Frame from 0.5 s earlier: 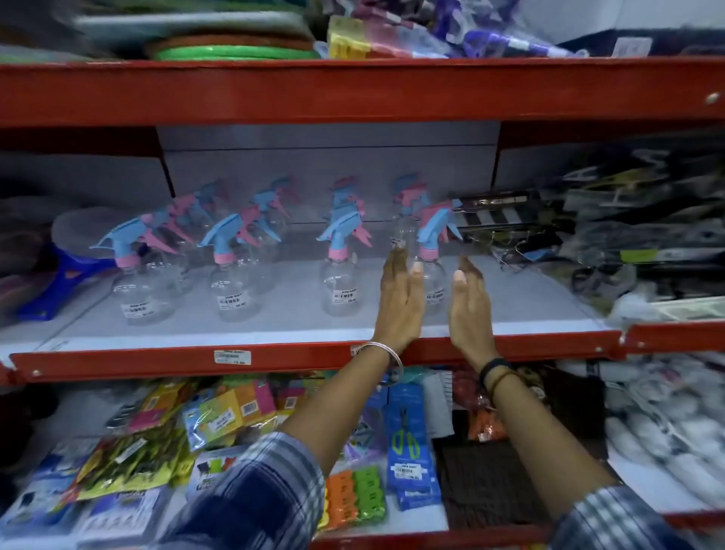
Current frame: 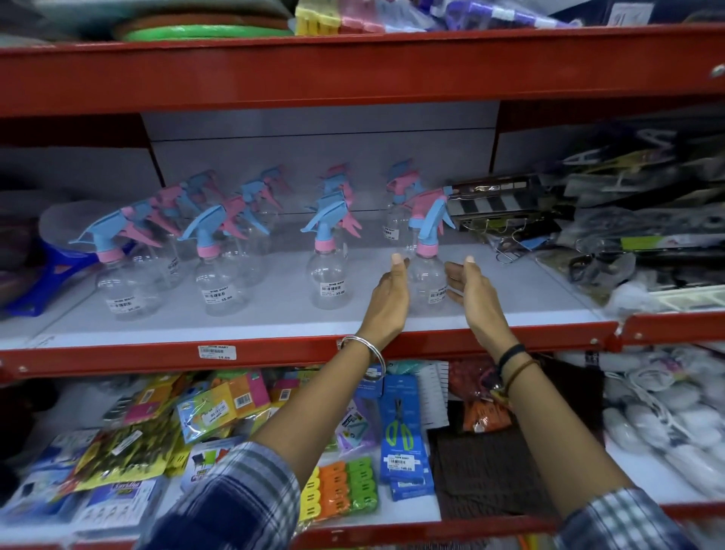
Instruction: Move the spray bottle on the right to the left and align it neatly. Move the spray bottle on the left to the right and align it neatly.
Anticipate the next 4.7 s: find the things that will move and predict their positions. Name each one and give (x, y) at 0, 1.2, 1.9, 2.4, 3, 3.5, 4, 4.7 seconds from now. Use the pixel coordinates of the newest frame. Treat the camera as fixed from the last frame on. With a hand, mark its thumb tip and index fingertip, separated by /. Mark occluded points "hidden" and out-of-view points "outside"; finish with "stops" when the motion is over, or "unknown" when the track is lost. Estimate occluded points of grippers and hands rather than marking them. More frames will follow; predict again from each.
clear spray bottle with blue head and pink collar: (427, 271) (438, 286) stops
clear spray bottle with blue head and pink trigger: (327, 265) (325, 267) (324, 293) stops
clear spray bottle with blue head and pink trigger: (215, 271) (215, 271) (215, 271) (215, 271) (198, 278) (192, 299) (185, 299) (185, 299)
clear spray bottle with blue head and pink trigger: (121, 276) (121, 276) (121, 276) (121, 276) (121, 276) (121, 276) (121, 276) (99, 299)
left hand: (398, 252)/(411, 256) (281, 230)/(318, 240) (266, 272)/(310, 269) (165, 270)/(199, 268) (104, 250)/(187, 260) (105, 275)/(180, 288) (16, 261)/(71, 269) outside/(61, 289)
right hand: (466, 257)/(442, 263) (343, 244)/(337, 267) (346, 269)/(337, 294) (231, 307)/(232, 293) (216, 246)/(203, 274) (201, 276)/(214, 290) (74, 272)/(104, 268) (63, 278)/(109, 286)

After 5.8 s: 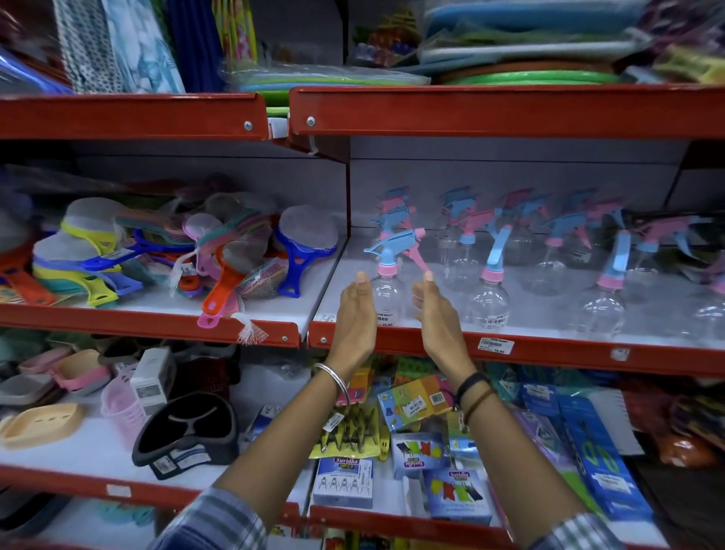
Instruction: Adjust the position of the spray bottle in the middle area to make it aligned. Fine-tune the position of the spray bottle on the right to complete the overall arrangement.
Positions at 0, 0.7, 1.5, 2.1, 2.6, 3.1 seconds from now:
clear spray bottle with blue head and pink trigger: (605, 302) (605, 302) (605, 302) (616, 300) (624, 299) (650, 298)
left hand: (365, 273)/(370, 273) (494, 293)/(477, 288) (483, 288)/(486, 275) (636, 303)/(597, 298) (606, 276)/(577, 286) (698, 321)/(684, 303)
right hand: (429, 274)/(408, 282) (537, 268)/(498, 285) (580, 297)/(537, 294) (683, 283)/(616, 290) (705, 294)/(621, 298) outside

